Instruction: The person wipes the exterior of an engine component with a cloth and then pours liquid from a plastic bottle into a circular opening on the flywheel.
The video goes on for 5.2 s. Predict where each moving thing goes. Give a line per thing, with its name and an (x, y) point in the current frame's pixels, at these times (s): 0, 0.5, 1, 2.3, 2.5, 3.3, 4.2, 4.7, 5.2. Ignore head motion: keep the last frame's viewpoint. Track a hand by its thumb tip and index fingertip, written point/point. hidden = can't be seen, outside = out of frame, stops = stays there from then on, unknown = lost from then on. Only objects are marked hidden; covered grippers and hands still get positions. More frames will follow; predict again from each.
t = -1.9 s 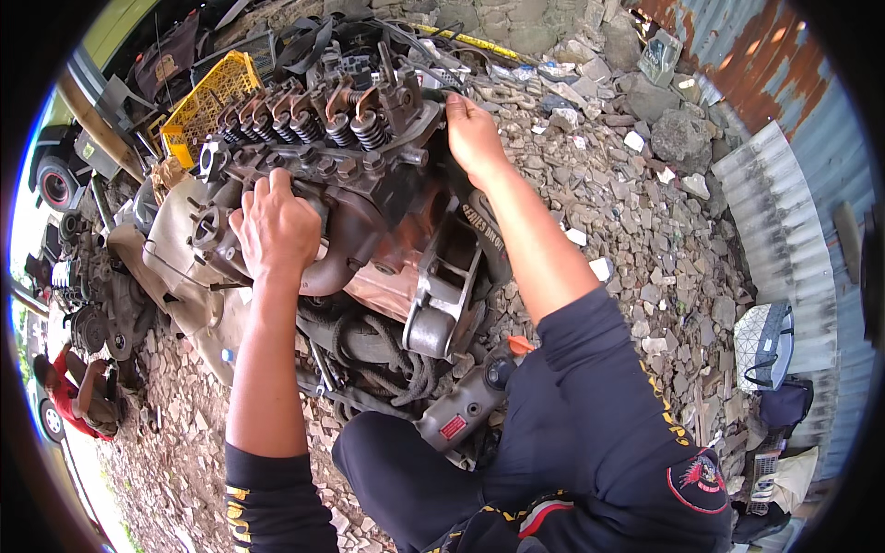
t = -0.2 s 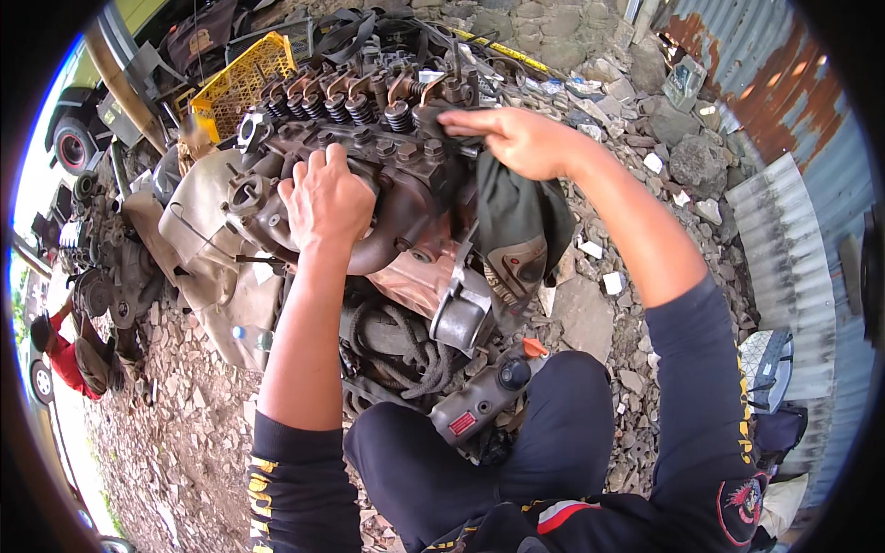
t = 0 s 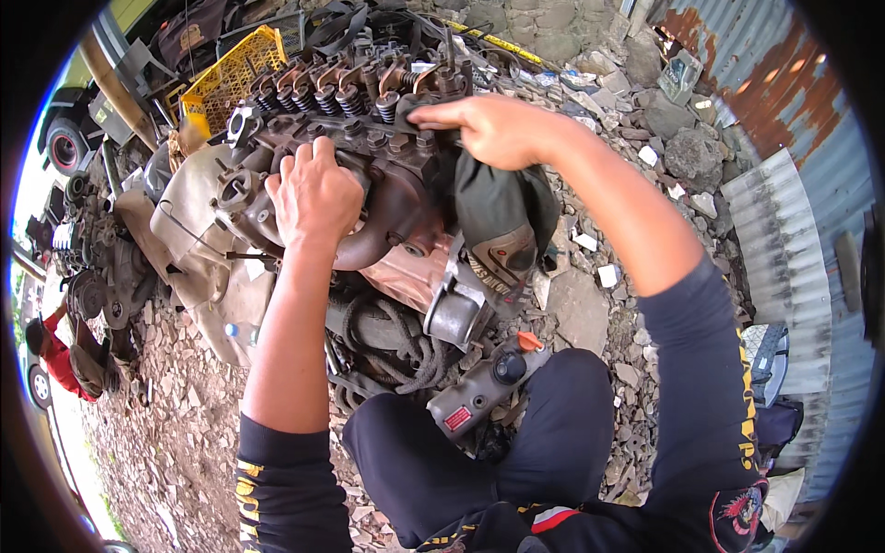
dark green cloth rag: (503, 214) (520, 213) (505, 230) (496, 234) (501, 233) (480, 254) (492, 258) (481, 253) (517, 242)
right hand: (480, 132)/(418, 112) (512, 140)/(446, 110) (498, 145)/(443, 126) (473, 119)/(471, 99) (471, 120)/(466, 103) (470, 161)/(468, 137) (488, 191)/(475, 159) (475, 151)/(480, 127) (494, 152)/(488, 137)

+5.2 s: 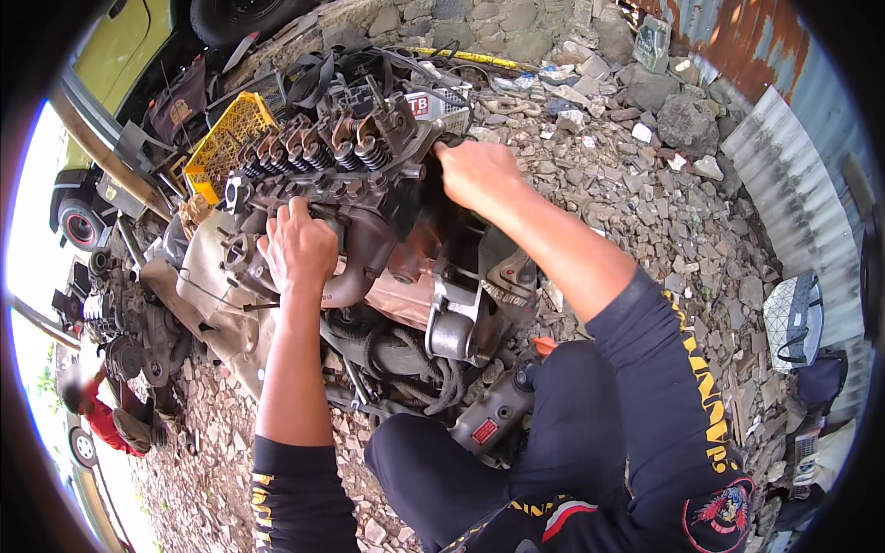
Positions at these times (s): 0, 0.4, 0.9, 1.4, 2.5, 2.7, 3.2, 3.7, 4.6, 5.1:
dark green cloth rag: (495, 256) (485, 268) (464, 285) (476, 295) (492, 275) (485, 276) (492, 270) (479, 268) (482, 299) (500, 269)
right hand: (452, 176)/(446, 163) (437, 198)/(430, 171) (433, 224)/(418, 189) (464, 229)/(450, 203) (467, 206)/(456, 178) (456, 225)/(446, 195) (480, 208)/(474, 185) (455, 205)/(449, 188) (461, 247)/(451, 235) (474, 205)/(473, 194)

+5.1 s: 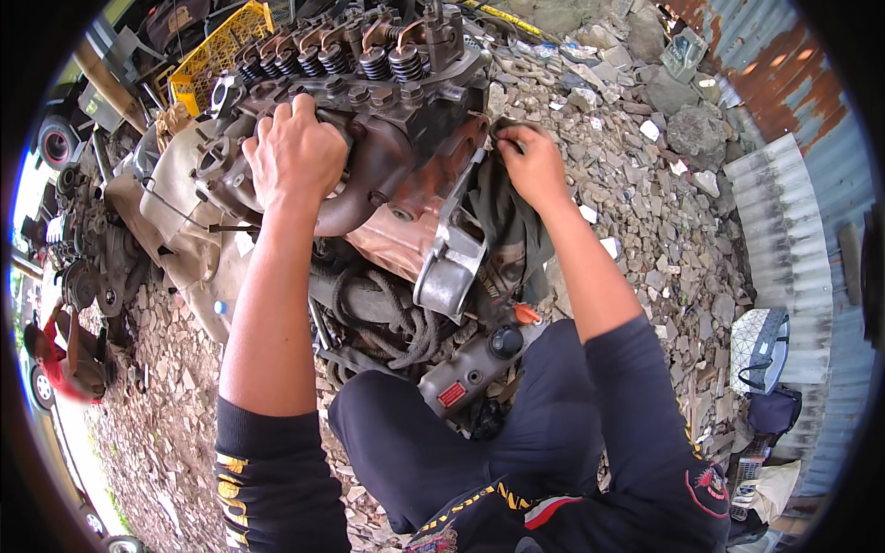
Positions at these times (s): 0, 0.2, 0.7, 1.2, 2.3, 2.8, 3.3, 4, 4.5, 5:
dark green cloth rag: (507, 221) (494, 227) (496, 249) (499, 262) (495, 272) (491, 273) (495, 266) (507, 233) (510, 228) (513, 213)
right hand: (495, 148)/(495, 136) (481, 156)/(484, 145) (467, 188)/(466, 177) (465, 201)/(452, 196) (453, 212)/(439, 202) (458, 210)/(465, 208) (477, 202)/(464, 187) (517, 196)/(510, 184) (486, 153)/(484, 151) (516, 171)/(498, 160)

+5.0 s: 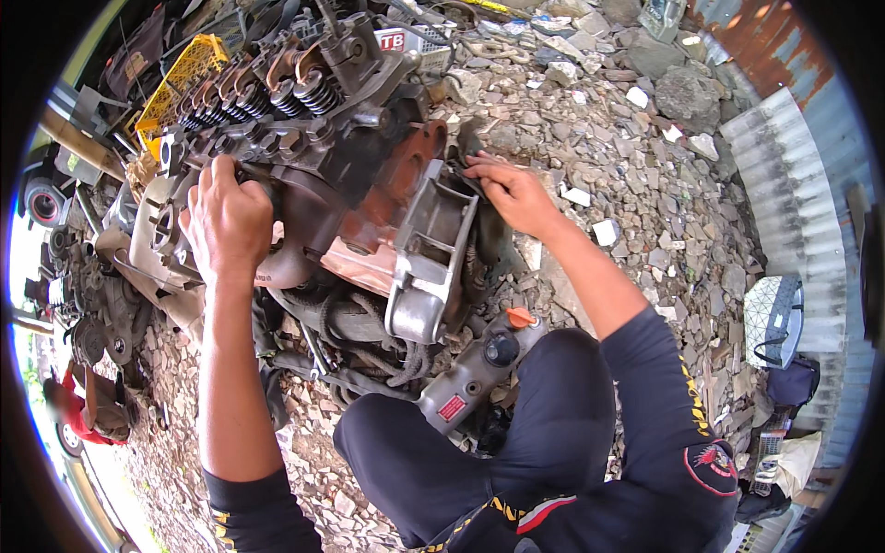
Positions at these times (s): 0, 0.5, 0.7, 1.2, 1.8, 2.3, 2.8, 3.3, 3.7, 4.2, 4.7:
dark green cloth rag: (485, 221) (489, 232) (494, 238) (490, 234) (479, 215) (461, 222) (494, 242) (489, 234) stops
left hand: (237, 184)/(225, 169) (233, 185)/(224, 169) (238, 180)/(228, 166) (237, 183)/(226, 168) (236, 186)/(225, 172) (247, 176)/(235, 165) (247, 173)/(235, 164) (243, 174)/(232, 166) (251, 170)/(241, 163) (247, 176)/(238, 168) (254, 174)/(241, 163)
right hand: (482, 174)/(462, 163) (470, 173)/(452, 166) (465, 164)/(455, 158) (487, 153)/(472, 152) (480, 179)/(471, 158) (457, 183)/(452, 169) (477, 188)/(459, 171) (461, 178)/(467, 168) (481, 186)/(461, 171) (470, 186)/(467, 182) (472, 190)/(464, 191)

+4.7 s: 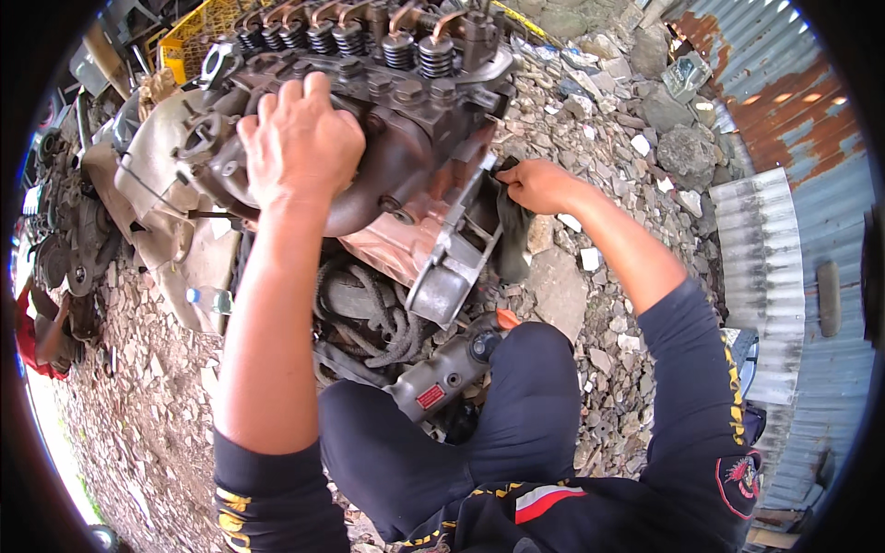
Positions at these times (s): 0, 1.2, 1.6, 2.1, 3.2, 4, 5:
dark green cloth rag: (510, 228) (549, 204) (520, 223) (517, 231) (514, 228) (512, 237) (522, 227)
left hand: (328, 108)/(311, 94) (284, 129)/(282, 105) (294, 119)/(287, 99) (311, 111)/(295, 97) (317, 109)/(300, 97) stops
right hand: (508, 186)/(497, 185) (551, 177)/(552, 167) (519, 197)/(495, 182) (513, 187)/(493, 180) (523, 192)/(502, 184) (518, 193)/(504, 187) (537, 189)/(504, 181)

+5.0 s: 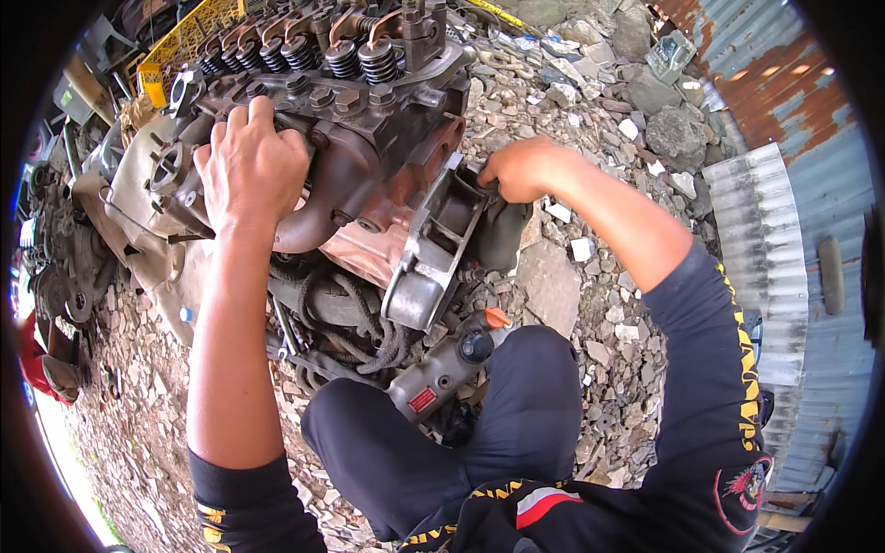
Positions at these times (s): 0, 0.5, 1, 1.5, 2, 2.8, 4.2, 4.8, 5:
dark green cloth rag: (501, 228) (507, 233) (495, 241) (503, 212) (495, 222) (485, 220) (468, 232) (479, 257) (472, 263)
left hand: (275, 127)/(259, 111) (278, 123)/(262, 108) (265, 131)/(249, 114) (243, 151)/(239, 125) (243, 154)/(239, 125) (275, 124)/(262, 113) (276, 122)/(260, 115) (287, 120)/(273, 109) (279, 121)/(264, 111)
right hand: (513, 189)/(479, 181) (522, 193)/(489, 171) (515, 214)/(489, 187) (508, 202)/(494, 170) (495, 201)/(468, 187) (508, 202)/(476, 191) (470, 212)/(466, 189) (468, 223)/(460, 217) (475, 212)/(447, 213)

